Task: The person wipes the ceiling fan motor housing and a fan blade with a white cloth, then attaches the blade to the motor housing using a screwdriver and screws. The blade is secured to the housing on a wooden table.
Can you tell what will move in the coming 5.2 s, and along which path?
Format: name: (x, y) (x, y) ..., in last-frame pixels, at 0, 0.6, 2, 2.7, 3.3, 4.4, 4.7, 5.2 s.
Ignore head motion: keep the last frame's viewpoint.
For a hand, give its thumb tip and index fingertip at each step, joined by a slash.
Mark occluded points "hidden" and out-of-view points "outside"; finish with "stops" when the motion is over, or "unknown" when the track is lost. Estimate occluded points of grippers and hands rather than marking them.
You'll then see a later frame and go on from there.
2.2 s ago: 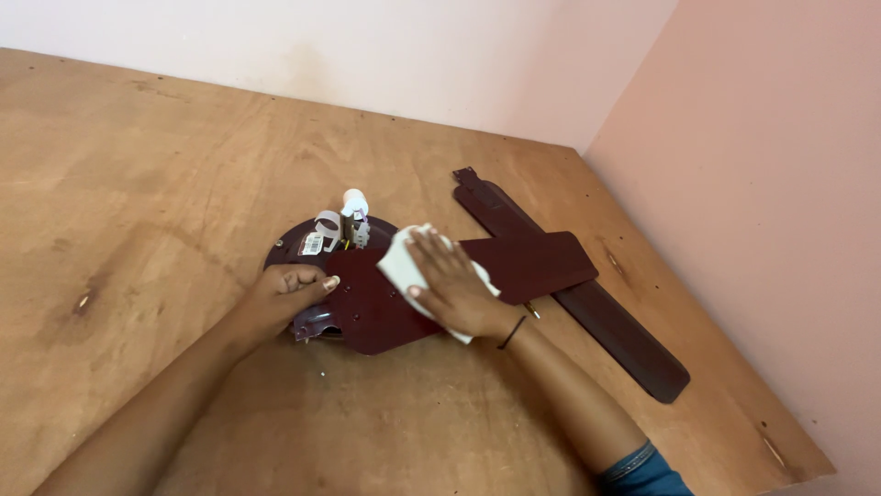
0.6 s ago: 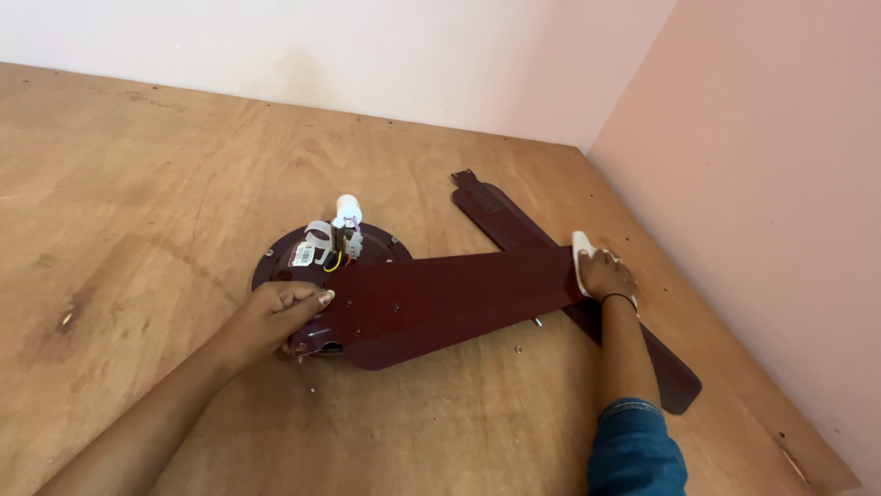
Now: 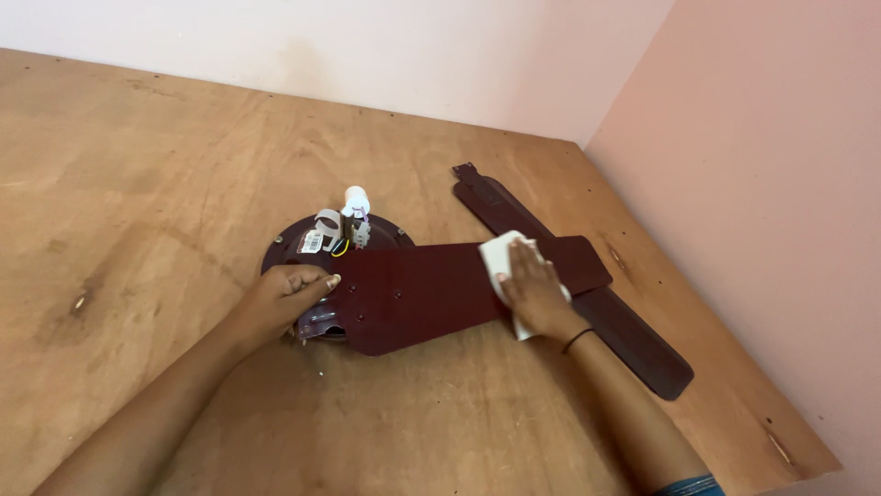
white cloth: (512, 273) (356, 317) (344, 256) (368, 278) (368, 272) (411, 243) (444, 217) (472, 220)
maroon fan blade: (454, 288) (460, 283) (443, 259) (446, 265) (444, 265) (441, 266) (433, 267) (432, 263)
left hand: (334, 279)/(324, 308) (325, 285)/(324, 304) (349, 309)/(351, 291) (347, 311)/(349, 292) (337, 301)/(337, 286) (343, 304)/(342, 283) (345, 307)/(339, 297) (350, 309)/(346, 300)
right hand: (501, 276)/(515, 241) (353, 358)/(332, 304) (342, 289)/(322, 234) (393, 276)/(385, 270) (386, 299)/(392, 294) (396, 284)/(394, 237) (448, 240)/(447, 210) (470, 237)/(480, 212)

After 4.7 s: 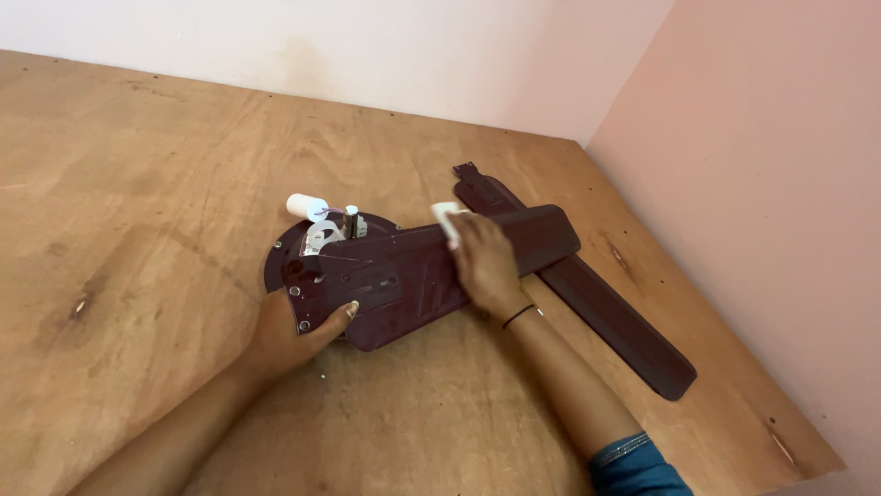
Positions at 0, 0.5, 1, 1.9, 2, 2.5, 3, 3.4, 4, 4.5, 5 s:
white cloth: (449, 219) (477, 222) (395, 249) (463, 226) (424, 234) (459, 231) (579, 252) (469, 245) (482, 241) (613, 283) (374, 270)
left hand: (351, 310)/(345, 299) (356, 312)/(351, 303) (343, 303)/(340, 282) (338, 296)/(334, 302) (337, 297)/(334, 298) (344, 300)/(338, 309) (339, 295)/(339, 316) (340, 295)/(342, 315) (332, 285)/(340, 313) (340, 291)/(340, 315) (341, 290)/(339, 308)
right hand: (453, 241)/(452, 212) (475, 239)/(484, 214) (406, 280)/(398, 247) (475, 233)/(473, 227) (441, 246)/(435, 231) (477, 233)/(468, 220) (590, 247)/(588, 242) (492, 239)/(477, 233) (502, 254)/(492, 237) (627, 281)/(623, 273) (399, 306)/(385, 285)

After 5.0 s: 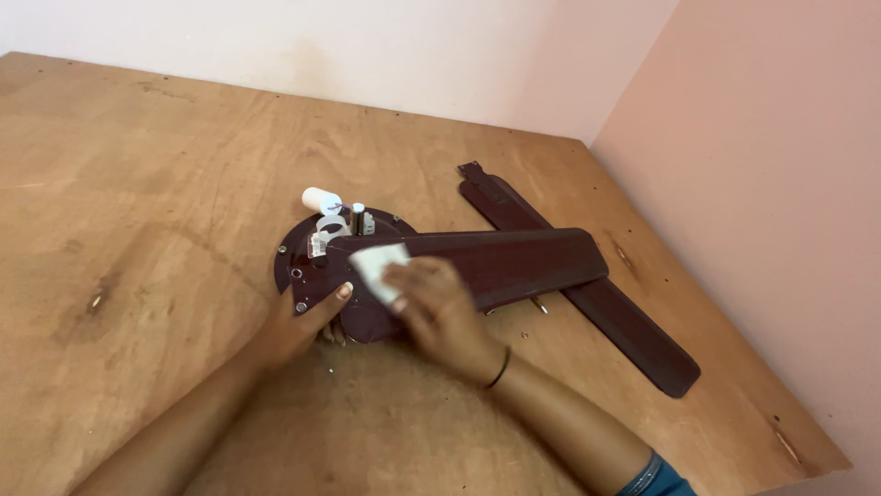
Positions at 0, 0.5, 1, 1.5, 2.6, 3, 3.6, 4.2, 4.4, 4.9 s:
white cloth: (380, 269) (517, 245) (478, 243) (458, 255) (416, 265) (570, 257) (415, 257) (567, 240) (588, 243) (494, 230)
right hand: (405, 304)/(391, 283) (530, 247)/(521, 226) (495, 270)/(485, 248) (474, 260)/(459, 239) (445, 293)/(420, 266) (573, 259)/(570, 246) (429, 286)/(417, 253) (568, 242)/(568, 231) (586, 245)/(587, 236) (499, 245)/(489, 225)

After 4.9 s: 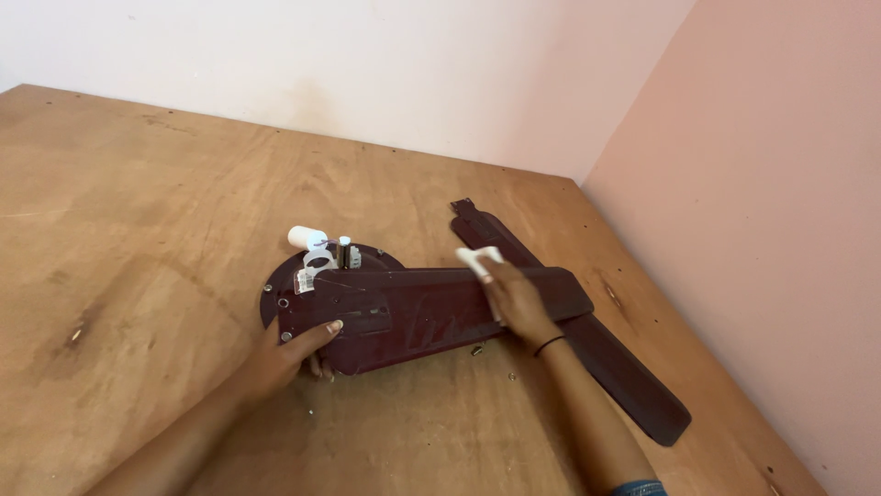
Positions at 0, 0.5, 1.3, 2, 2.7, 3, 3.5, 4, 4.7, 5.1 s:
white cloth: (482, 266) (346, 297) (598, 301) (621, 327) stops
maroon fan blade: (438, 309) (442, 307) (441, 309) (447, 312) (519, 280) (548, 288) (543, 291) stops
left hand: (336, 325)/(336, 344) (337, 334)/(336, 342) (345, 332)/(341, 343) (353, 343)/(348, 339) (346, 370)/(361, 311) (338, 371)/(358, 314) (344, 363)/(380, 333) (329, 362)/(375, 335) stops
right hand: (488, 280)/(480, 260) (362, 338)/(341, 304) (602, 311)/(602, 307) (461, 377)/(450, 286) (527, 301)/(519, 269) (553, 304)/(532, 279) (511, 315)/(515, 280) (521, 318)/(515, 286) (525, 319)/(516, 286) (522, 325)/(516, 286)

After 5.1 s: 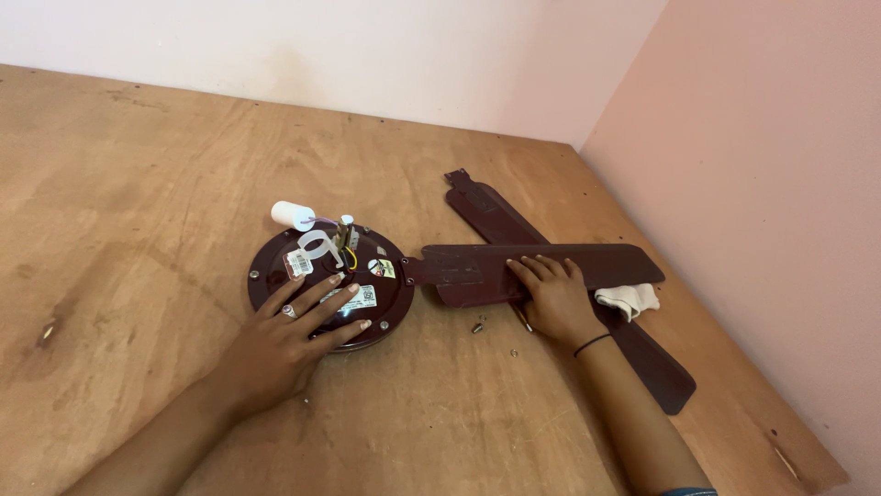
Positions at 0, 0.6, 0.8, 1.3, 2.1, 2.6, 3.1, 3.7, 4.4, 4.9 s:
small metal screw: (478, 327) (476, 328) (470, 325) (419, 274) (405, 277) stops
right hand: (520, 301)/(513, 260) (483, 337)/(483, 330) (475, 329)/(474, 319) (424, 279)/(423, 267) (405, 279)/(412, 272) (414, 279)/(405, 270) (411, 279)/(406, 270) (402, 278)/(413, 272) (403, 281)/(404, 273) (409, 280)/(415, 270)

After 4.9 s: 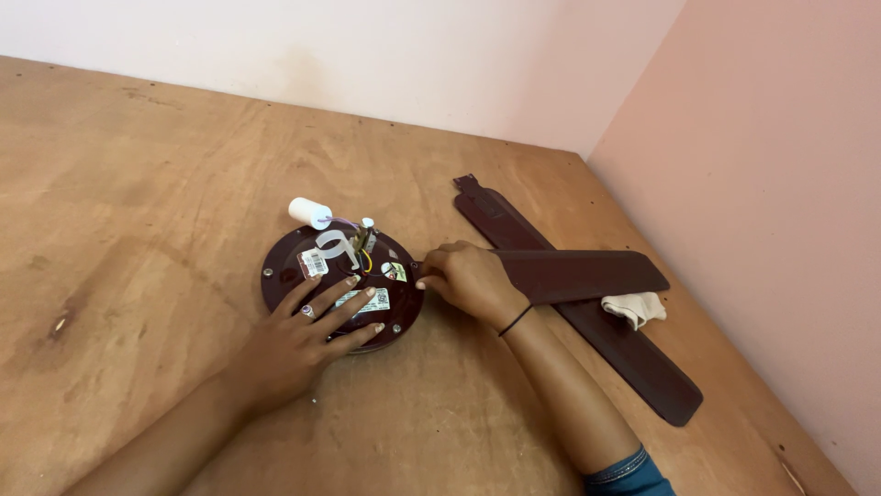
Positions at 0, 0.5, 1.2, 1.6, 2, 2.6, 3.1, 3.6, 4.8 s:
small metal screw: hidden hidden hidden hidden hidden hidden hidden (469, 323) (434, 257)
right hand: (423, 283)/(429, 274) (418, 286)/(428, 276) (423, 286)/(426, 274) (430, 286)/(419, 277) (420, 282)/(420, 277) (521, 336)/(528, 332) (509, 338)/(511, 304) (527, 344)/(505, 330) (440, 259)/(436, 251)

